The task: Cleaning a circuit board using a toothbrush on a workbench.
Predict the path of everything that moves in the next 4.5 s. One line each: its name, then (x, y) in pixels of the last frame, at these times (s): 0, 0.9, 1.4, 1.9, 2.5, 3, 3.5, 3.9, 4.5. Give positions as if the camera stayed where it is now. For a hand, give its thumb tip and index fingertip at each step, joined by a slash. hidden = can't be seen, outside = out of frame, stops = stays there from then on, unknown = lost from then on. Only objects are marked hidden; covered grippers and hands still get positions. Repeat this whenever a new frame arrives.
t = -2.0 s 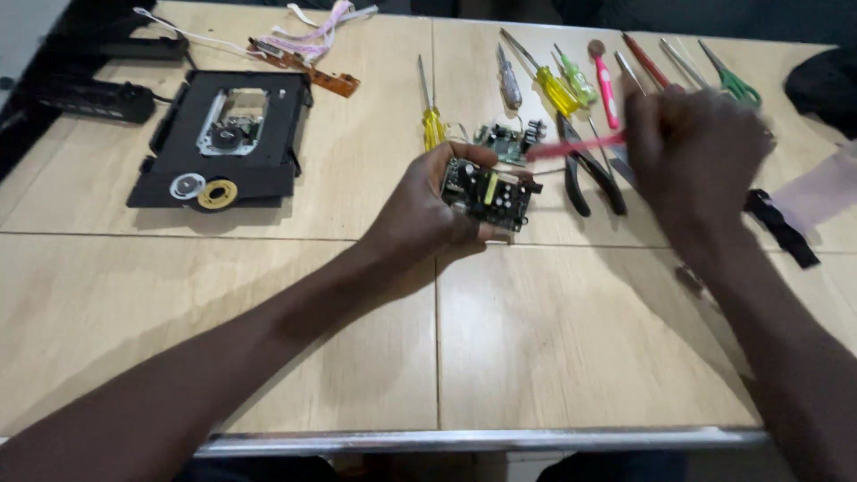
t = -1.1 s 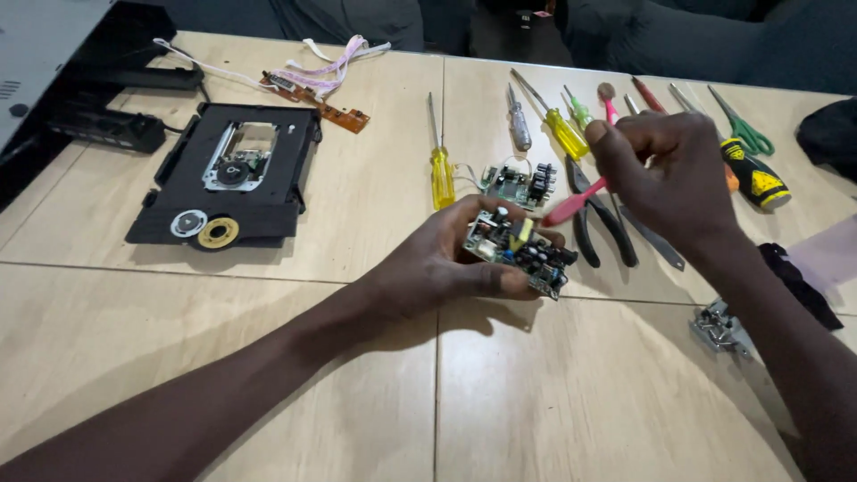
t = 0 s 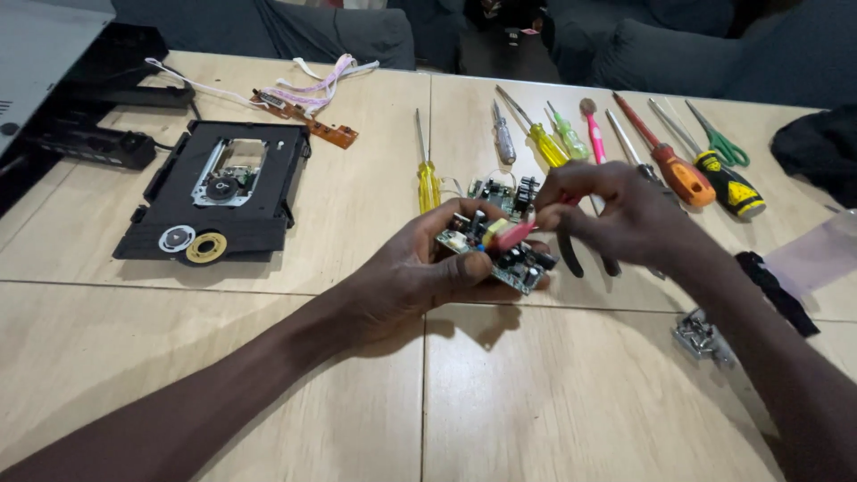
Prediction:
circuit board with yellow transformer: (495, 249) (502, 262) (505, 270) (500, 276) (495, 272) (491, 280) (496, 282) (494, 279) (495, 274)
red toothbrush: (546, 218) (552, 228) (599, 192) (547, 245) (594, 192) (563, 237) (564, 239) (562, 238) (553, 239)
left hand: (485, 264)/(502, 221) (495, 288)/(511, 224) (494, 295)/(521, 219) (491, 303)/(520, 223) (486, 298)/(512, 230) (484, 308)/(511, 234) (490, 312)/(513, 237) (486, 311)/(512, 235) (490, 301)/(509, 231)
right hand: (539, 214)/(537, 221) (540, 235)/(537, 235) (588, 191)/(582, 192) (541, 252)/(536, 246) (585, 184)/(590, 195) (553, 232)/(553, 241) (558, 240)/(552, 248) (555, 240)/(550, 246) (546, 240)/(540, 247)

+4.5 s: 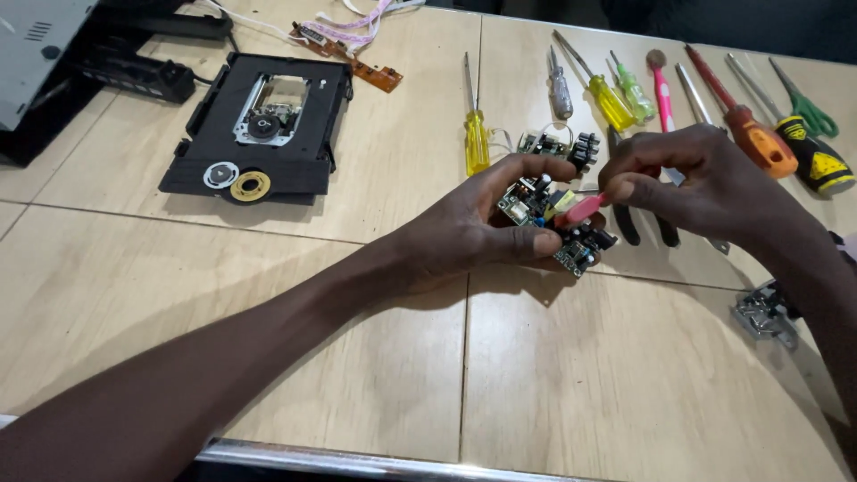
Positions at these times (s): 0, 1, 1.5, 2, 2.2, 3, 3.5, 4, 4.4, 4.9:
circuit board with yellow transformer: (556, 221) (560, 219) (562, 223) (561, 225) (563, 227) (561, 234) (549, 230) (550, 233) stops
red toothbrush: (615, 191) (619, 189) (635, 185) (608, 206) (611, 207) (608, 210) (603, 208) (601, 210) (601, 211) (657, 156)
left hand: (556, 246)/(571, 177) (552, 249)/(568, 182) (564, 261)/(576, 185) (580, 268)/(580, 193) (580, 269)/(580, 195) (580, 275)/(580, 202) (564, 274)/(572, 197) (562, 276)/(573, 198) (562, 279)/(574, 198) (561, 273)/(567, 206)
right hand: (609, 191)/(597, 201) (620, 186)/(613, 190) (622, 181)/(620, 182) (597, 207)/(590, 203) (598, 210)/(590, 204) (598, 212)/(591, 209) (597, 200)/(598, 208) (599, 205)/(599, 206) (597, 203)/(595, 210) (654, 144)/(673, 184)

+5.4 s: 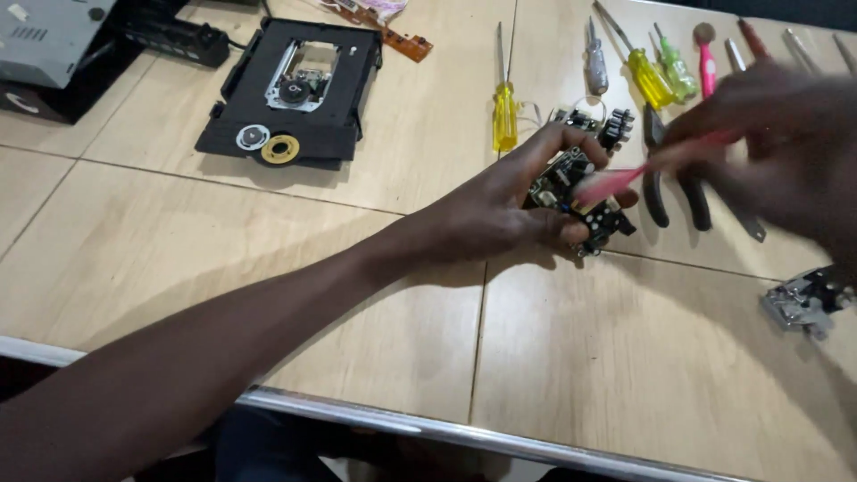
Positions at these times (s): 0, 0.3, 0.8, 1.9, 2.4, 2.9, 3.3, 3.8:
circuit board with yellow transformer: (581, 201) (581, 205) (582, 196) (545, 95) (528, 56) (562, 94) (588, 123) (625, 199)
red toothbrush: (656, 163) (656, 159) (665, 145) (788, 38) (683, 112) (582, 200) (600, 202) hidden
left hand: (591, 232)/(603, 169) (593, 236)/(599, 181) (586, 227)/(625, 173) (572, 124)/(586, 65) (555, 78)/(555, 21) (571, 59)/(584, 79) (592, 113)/(616, 101) (617, 170)/(653, 173)
right hand: (682, 102)/(695, 117) (636, 158)/(660, 137) (650, 154)/(666, 137) (765, 35)/(762, 60) (675, 116)/(666, 110) (578, 203)/(581, 196) outside outside

